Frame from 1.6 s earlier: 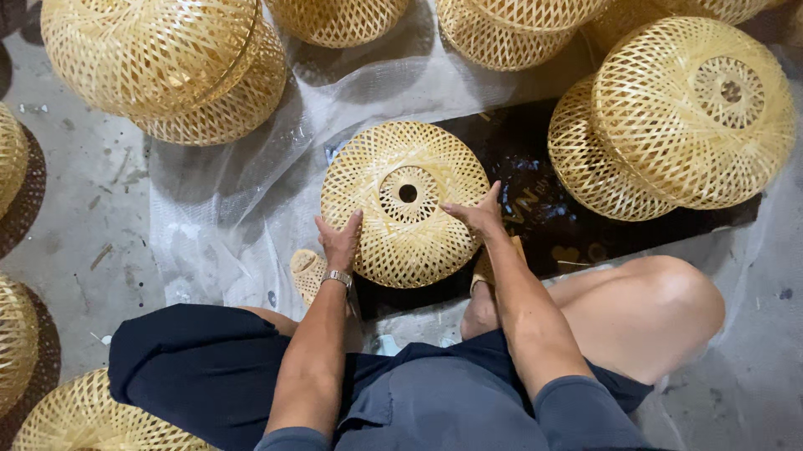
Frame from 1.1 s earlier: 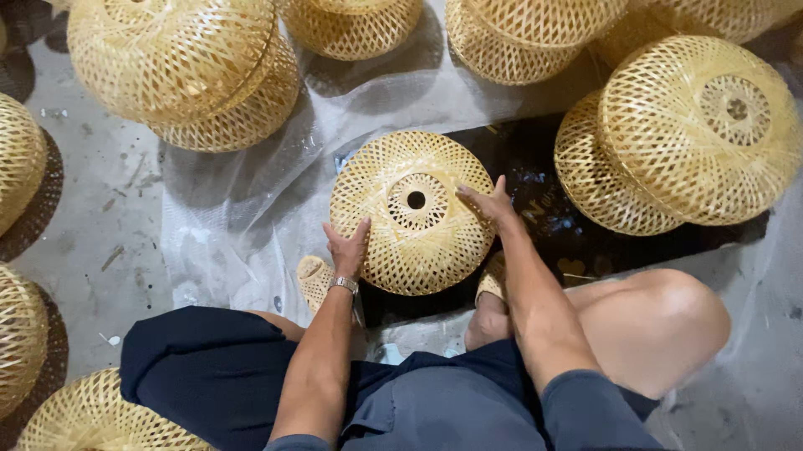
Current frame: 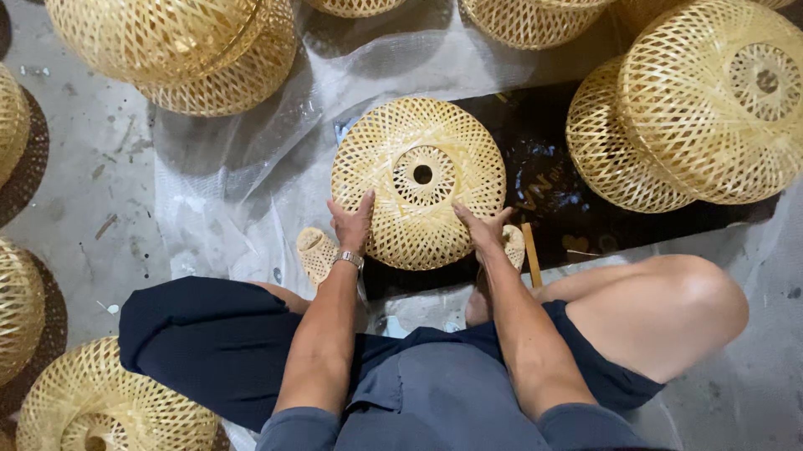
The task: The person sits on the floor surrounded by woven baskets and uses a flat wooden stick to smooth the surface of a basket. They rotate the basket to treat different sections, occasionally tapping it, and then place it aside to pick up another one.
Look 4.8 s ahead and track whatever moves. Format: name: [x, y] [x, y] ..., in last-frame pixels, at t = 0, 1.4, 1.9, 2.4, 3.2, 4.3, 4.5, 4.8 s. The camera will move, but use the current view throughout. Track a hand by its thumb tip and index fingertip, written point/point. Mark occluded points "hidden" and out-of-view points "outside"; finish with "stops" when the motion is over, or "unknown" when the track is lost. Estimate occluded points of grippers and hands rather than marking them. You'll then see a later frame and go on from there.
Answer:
right hand: [454, 208]/[512, 211] [417, 174]/[471, 145] [424, 183]/[470, 144] [425, 185]/[470, 145] [432, 215]/[498, 211] [393, 263]/[407, 223] [386, 265]/[407, 218] [412, 231]/[437, 199]

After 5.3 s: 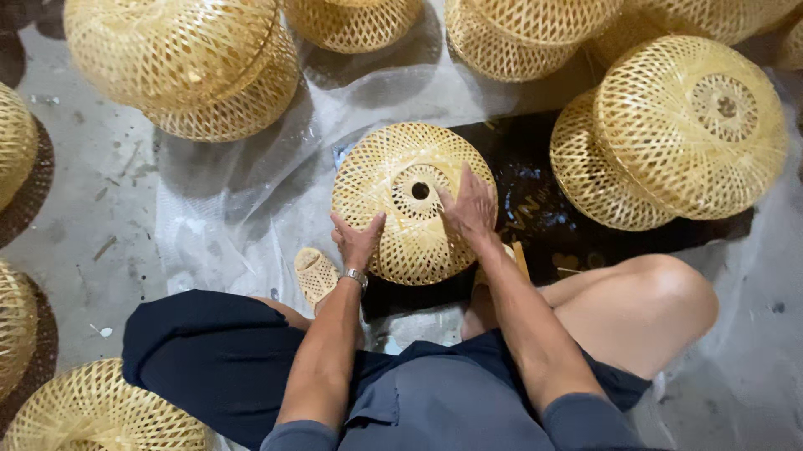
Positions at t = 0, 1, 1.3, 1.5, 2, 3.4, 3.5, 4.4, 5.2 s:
round woven bamboo basket: [414, 203] [452, 171] [459, 176] [451, 172] [426, 183] [435, 183] [435, 182] [430, 186] [432, 187]
left hand: [384, 217]/[329, 215] [393, 167]/[384, 149] [445, 181]/[397, 147] [428, 168]/[416, 142] [376, 155]/[397, 146] [388, 164]/[387, 147] [386, 165]/[405, 153] [412, 174]/[385, 137] [380, 165]/[384, 151]
right hand: [435, 188]/[467, 158] [475, 162]/[476, 162] [520, 160]/[493, 149] [509, 156]/[477, 152] [485, 163]/[452, 158] [495, 155]/[467, 146] [495, 156]/[463, 147] [485, 159]/[446, 151] [495, 161]/[459, 148]

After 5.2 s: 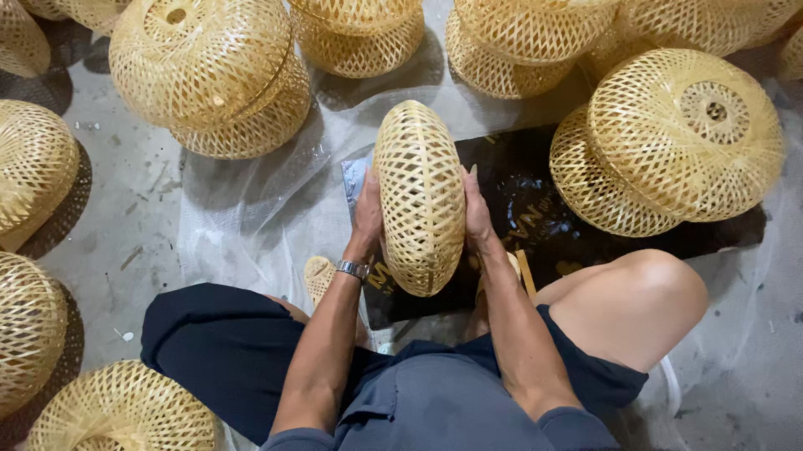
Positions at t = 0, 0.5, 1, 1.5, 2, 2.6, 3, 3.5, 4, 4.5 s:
round woven bamboo basket: [420, 198] [421, 193] [436, 177] [434, 173] [411, 192] [331, 47] outside outside outside [173, 7]
left hand: [370, 177]/[377, 166] [372, 174]/[386, 181] [419, 188]/[394, 158] [449, 191]/[423, 154] [353, 188]/[376, 184] [293, 136]/[258, 97] [363, 220]/[345, 194] [375, 229]/[361, 223] [352, 208]/[338, 198] [234, 171]/[168, 127]
right hand: [476, 172]/[446, 162] [487, 164]/[462, 167] [499, 164]/[460, 159] [484, 174]/[449, 167] [456, 167]/[442, 161] [324, 62]/outside [184, 21]/outside [129, 18]/outside outside [374, 225]/[384, 209]

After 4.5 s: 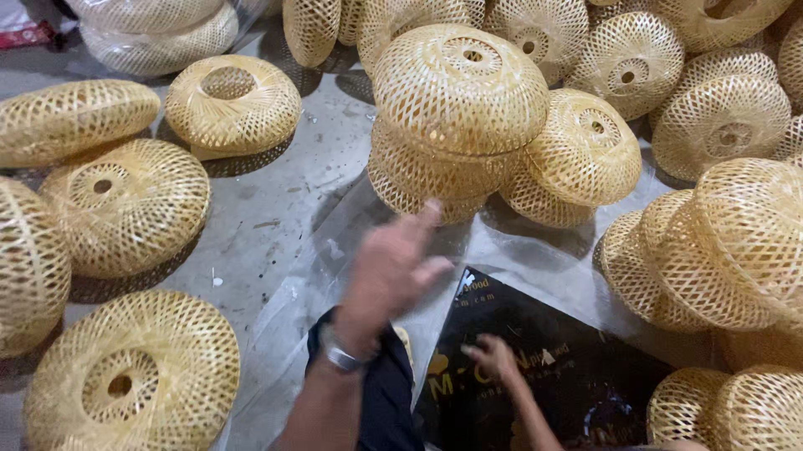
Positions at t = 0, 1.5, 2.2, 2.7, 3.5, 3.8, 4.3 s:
round woven bamboo basket: [132, 380] [132, 380] [132, 380] [132, 380] [129, 365] [144, 334] [222, 257]
left hand: [446, 270]/[429, 206] [210, 372]/[149, 345] [192, 370]/[147, 343] [111, 431]/outside [125, 413]/[96, 438] [195, 345]/[120, 397] [245, 262]/[166, 251]
right hand: [463, 347]/[478, 337] [489, 387]/[496, 386] [491, 390]/[500, 391] [483, 391]/[495, 388] [476, 391]/[489, 389] [475, 387]/[486, 385] [472, 370]/[478, 365]

